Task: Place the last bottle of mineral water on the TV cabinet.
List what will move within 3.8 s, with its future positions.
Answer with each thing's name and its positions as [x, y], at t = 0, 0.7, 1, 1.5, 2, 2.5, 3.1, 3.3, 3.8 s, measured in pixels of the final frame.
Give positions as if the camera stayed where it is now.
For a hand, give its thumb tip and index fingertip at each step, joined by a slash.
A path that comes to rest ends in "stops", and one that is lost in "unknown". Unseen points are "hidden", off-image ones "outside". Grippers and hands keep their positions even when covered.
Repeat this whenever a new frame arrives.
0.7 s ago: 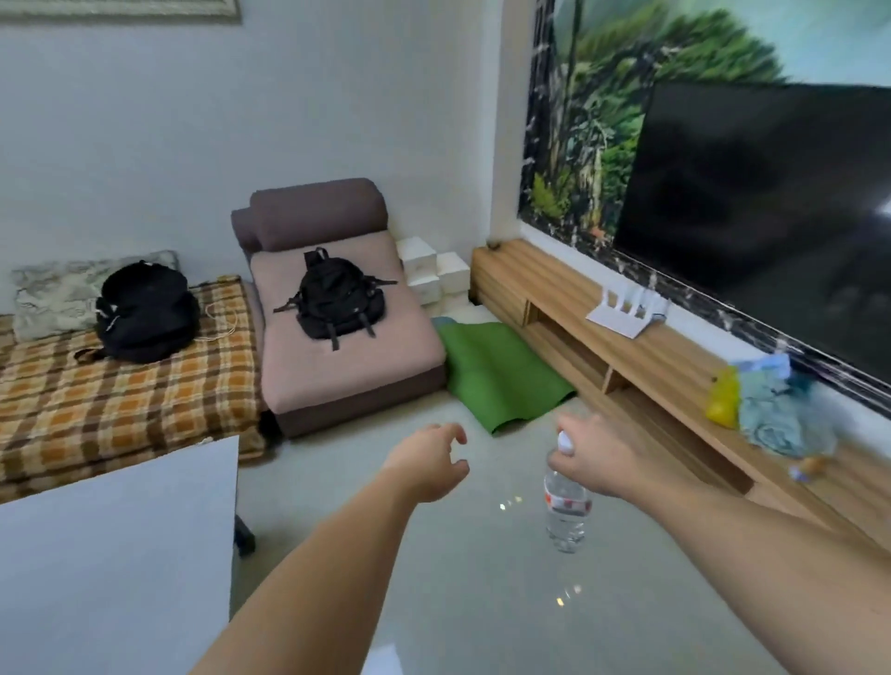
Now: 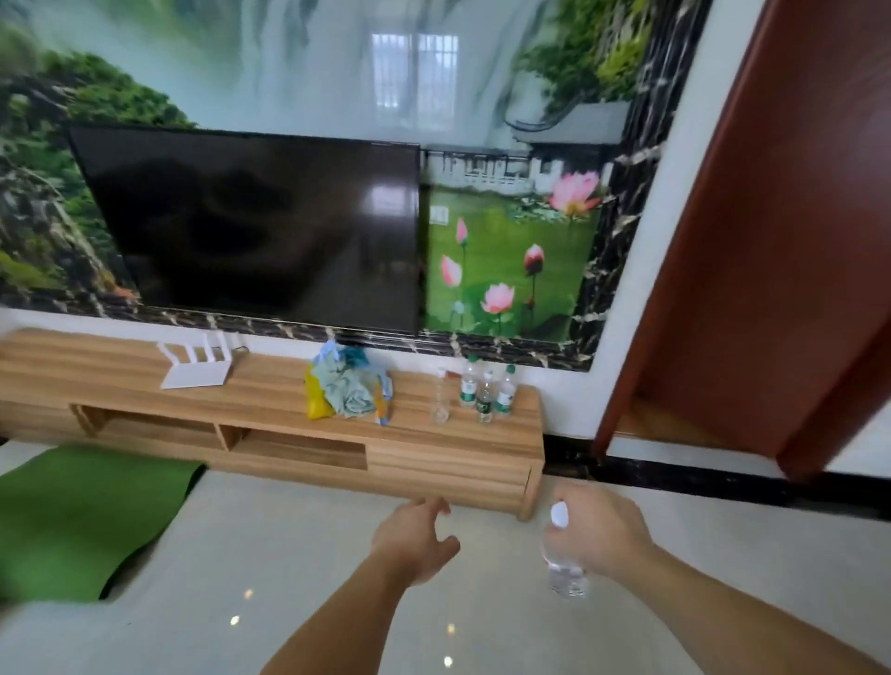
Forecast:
clear water bottle with red label: [565, 557] [645, 539] [564, 462] [518, 379] [519, 360] [509, 353] [510, 375] [510, 381] [507, 393]
left hand: [457, 534]/[449, 507] [547, 483]/[540, 462] [493, 434]/[488, 419] [476, 366]/[474, 356] [483, 346]/[481, 342] [478, 338]/[477, 336] [474, 352]/[473, 353] [475, 358]/[474, 360] [480, 361]/[479, 363]
right hand: [558, 526]/[564, 520] [639, 505]/[656, 502] [561, 434]/[578, 433] [514, 361]/[525, 360] [512, 354]/[523, 351] [509, 349]/[514, 348] [509, 372]/[518, 372] [509, 378]/[517, 378] [515, 396]/[511, 391]

